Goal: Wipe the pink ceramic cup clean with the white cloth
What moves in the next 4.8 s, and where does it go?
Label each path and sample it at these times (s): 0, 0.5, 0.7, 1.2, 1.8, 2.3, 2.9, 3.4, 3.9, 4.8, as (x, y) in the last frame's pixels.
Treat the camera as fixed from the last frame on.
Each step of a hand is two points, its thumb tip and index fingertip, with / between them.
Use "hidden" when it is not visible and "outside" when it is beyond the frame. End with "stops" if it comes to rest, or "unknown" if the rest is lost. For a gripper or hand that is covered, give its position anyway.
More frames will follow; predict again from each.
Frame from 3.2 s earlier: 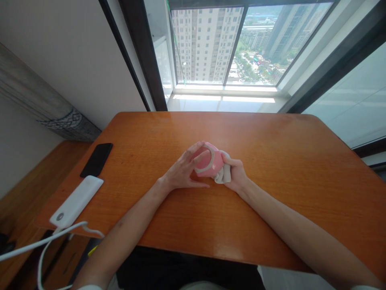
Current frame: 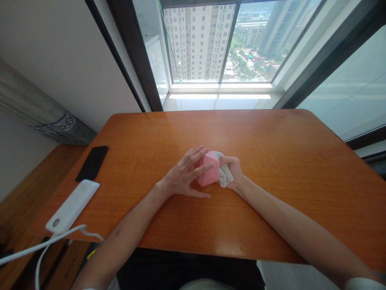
left hand: (208, 197)/(213, 164) (211, 187)/(207, 154) (210, 177)/(203, 152) (205, 187)/(214, 168) (211, 183)/(203, 151) (206, 186)/(212, 163) (209, 195)/(205, 150) (211, 189)/(204, 153) (208, 190)/(209, 156) (207, 187)/(210, 159)

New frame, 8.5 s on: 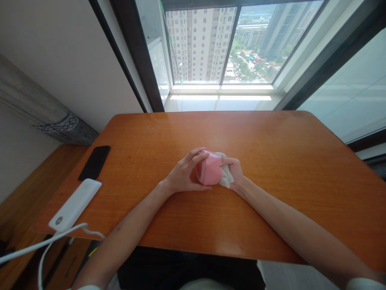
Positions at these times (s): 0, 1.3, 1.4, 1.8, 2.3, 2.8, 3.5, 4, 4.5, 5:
pink faceted ceramic cup: (209, 168) (207, 172) (205, 171) (201, 172) (197, 173) (197, 172) (198, 166) (203, 175) (198, 172) (189, 164)
white cloth: (226, 172) (224, 173) (222, 173) (218, 172) (214, 172) (206, 190) (209, 170) (224, 173) (218, 168) (208, 167)
left hand: (210, 192)/(209, 154) (206, 189)/(212, 167) (206, 189)/(211, 165) (206, 194)/(205, 158) (199, 187)/(202, 155) (192, 164)/(209, 161) (194, 164)/(201, 151) (200, 185)/(208, 188) (206, 197)/(197, 157) (182, 147)/(205, 156)
right hand: (218, 164)/(212, 159) (217, 167)/(209, 162) (216, 168)/(209, 163) (210, 176)/(204, 166) (207, 184)/(209, 182) (203, 187)/(202, 188) (213, 178)/(214, 182) (212, 173)/(208, 169) (207, 172)/(212, 174) (211, 173)/(204, 174)

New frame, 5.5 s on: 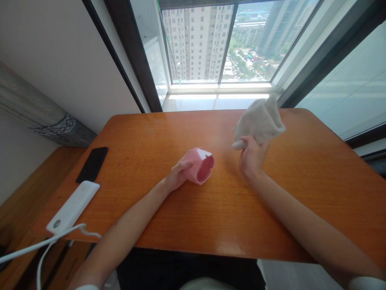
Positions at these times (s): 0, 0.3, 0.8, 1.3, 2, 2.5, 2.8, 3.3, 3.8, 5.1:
pink faceted ceramic cup: (198, 166) (199, 169) (199, 173) (200, 179) (202, 177) (203, 173) (203, 171) hidden hidden (205, 177)
white cloth: (259, 122) (195, 164) (202, 163) (199, 167) (202, 163) (200, 168) (209, 155) (199, 165) (199, 165) (203, 160)
right hand: (243, 136)/(247, 130) (199, 178)/(197, 157) (204, 182)/(207, 156) (201, 180)/(201, 160) (206, 177)/(205, 155) (202, 181)/(203, 160) (208, 160)/(204, 146) (198, 180)/(203, 157) (199, 184)/(196, 166) (204, 183)/(204, 162)

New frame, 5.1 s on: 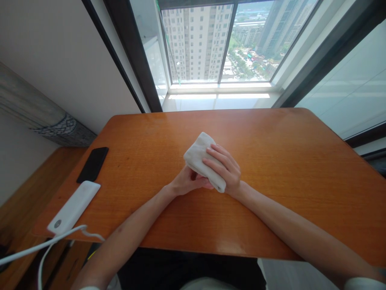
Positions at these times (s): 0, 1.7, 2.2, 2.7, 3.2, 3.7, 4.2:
pink faceted ceramic cup: (205, 177) hidden (203, 173) (206, 171) (204, 174) (207, 173) (207, 169)
white cloth: (204, 160) (205, 160) (205, 159) (210, 155) (207, 159) (212, 157) (211, 155)
right hand: (204, 183)/(204, 162) (198, 177)/(194, 177) (200, 179)/(201, 160) (207, 162)/(205, 149) (206, 180)/(203, 164) (208, 162)/(205, 151) (212, 164)/(210, 151)

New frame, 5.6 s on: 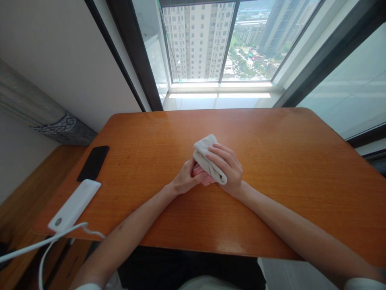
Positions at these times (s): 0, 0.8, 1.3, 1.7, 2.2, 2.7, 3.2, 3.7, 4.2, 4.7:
pink faceted ceramic cup: (206, 172) (208, 174) (210, 170) (206, 173) (210, 168) (206, 174) (210, 167) (206, 170) (211, 165) (206, 169)
white cloth: (209, 158) (212, 158) (216, 155) (211, 159) (216, 153) (210, 160) (217, 153) (215, 157) (219, 152) (215, 157)
left hand: (209, 173)/(206, 162) (211, 178)/(208, 160) (209, 176)/(208, 158) (213, 179)/(208, 165) (208, 176)/(207, 155) (209, 178)/(205, 163) (208, 174)/(207, 154) (206, 176)/(206, 159) (209, 173)/(208, 154) (208, 176)/(207, 158)
right hand: (209, 173)/(208, 155) (211, 173)/(210, 158) (212, 160)/(212, 147) (210, 177)/(207, 163) (212, 158)/(209, 148) (209, 172)/(209, 158) (213, 158)/(212, 148) (211, 161)/(210, 149) (217, 156)/(214, 147) (211, 159)/(209, 148)

